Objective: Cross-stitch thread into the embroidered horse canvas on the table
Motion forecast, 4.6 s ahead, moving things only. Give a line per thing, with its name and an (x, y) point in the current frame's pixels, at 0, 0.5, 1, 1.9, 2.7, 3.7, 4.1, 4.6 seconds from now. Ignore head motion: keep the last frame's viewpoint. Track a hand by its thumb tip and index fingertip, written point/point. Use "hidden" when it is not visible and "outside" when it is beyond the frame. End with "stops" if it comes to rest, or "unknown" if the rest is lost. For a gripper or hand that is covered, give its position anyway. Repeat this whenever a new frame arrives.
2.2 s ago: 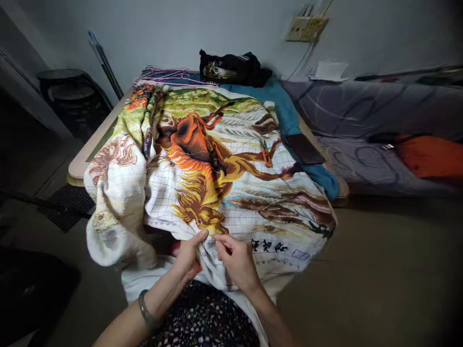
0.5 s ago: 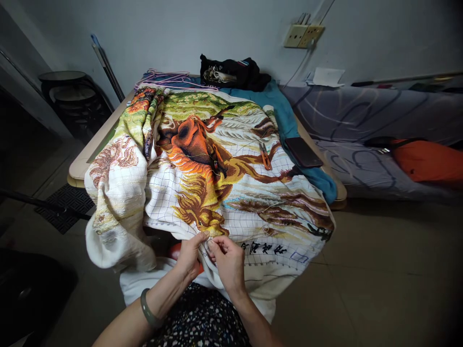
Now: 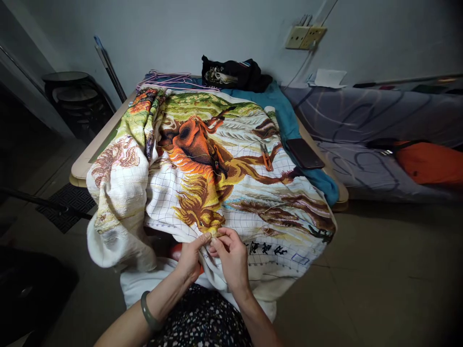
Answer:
needle with yellow thread: (213, 237) (290, 226) (309, 248) (213, 240) stops
left hand: (211, 233)/(209, 226) (209, 233)/(202, 220) (208, 235)/(201, 220) (208, 236)/(204, 223) (208, 231)/(201, 218) (207, 231)/(201, 219) (207, 231)/(201, 218) (205, 232)/(196, 217)
right hand: (215, 235)/(218, 231) (312, 215)/(309, 223) (349, 235)/(345, 246) (217, 243)/(211, 240) (211, 245)/(209, 247) (211, 243)/(209, 244) (213, 237)/(213, 235) unknown

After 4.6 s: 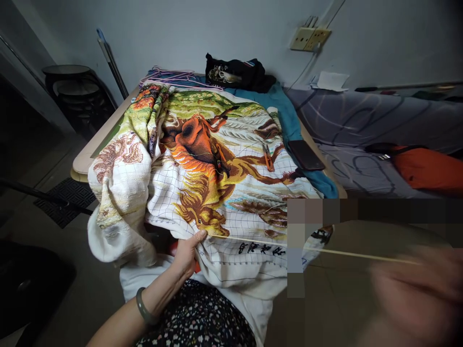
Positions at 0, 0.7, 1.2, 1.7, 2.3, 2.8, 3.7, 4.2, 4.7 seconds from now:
needle with yellow thread: (213, 237) (214, 238) (213, 237) (211, 237) (209, 239) (209, 238) (248, 231) (228, 234) (211, 237)
left hand: (206, 230)/(197, 215) (208, 234)/(202, 219) (208, 234)/(203, 221) (207, 231)/(204, 221) (207, 230)/(201, 216) (208, 229)/(202, 216) (207, 235)/(200, 217) stops

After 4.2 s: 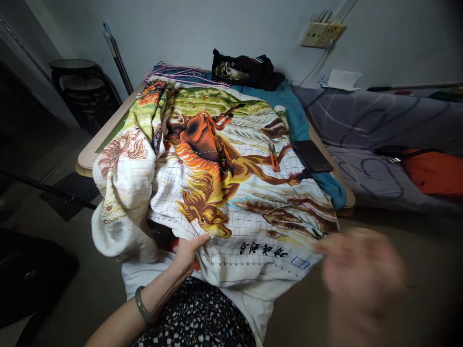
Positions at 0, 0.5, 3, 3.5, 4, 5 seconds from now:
embroidered horse canvas: (213, 184) (212, 183) (222, 196) (235, 200) (176, 163) (183, 164)
needle with yellow thread: (232, 234) (214, 236) hidden hidden hidden (391, 240)
left hand: (209, 234)/(201, 215) (209, 234)/(201, 216) (199, 241)/(201, 234) (219, 251)/(215, 239) (189, 226)/(192, 220) (205, 217)/(202, 209)

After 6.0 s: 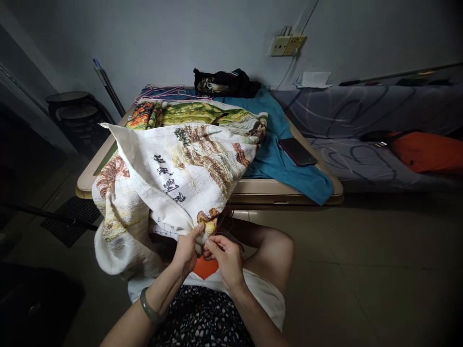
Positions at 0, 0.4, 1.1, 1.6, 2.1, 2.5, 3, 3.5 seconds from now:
right hand: (207, 240)/(206, 241) (206, 239)/(205, 242) (207, 237)/(205, 241) (207, 236)/(205, 240) (208, 235)/(206, 238) (209, 233)/(208, 237) (209, 234)/(208, 237) (209, 235)/(213, 234)

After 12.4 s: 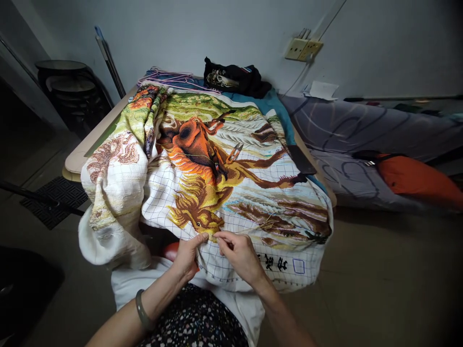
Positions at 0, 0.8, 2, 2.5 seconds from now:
left hand: (208, 233)/(204, 220) (210, 233)/(204, 219) (209, 235)/(209, 230) (210, 235)/(204, 220)

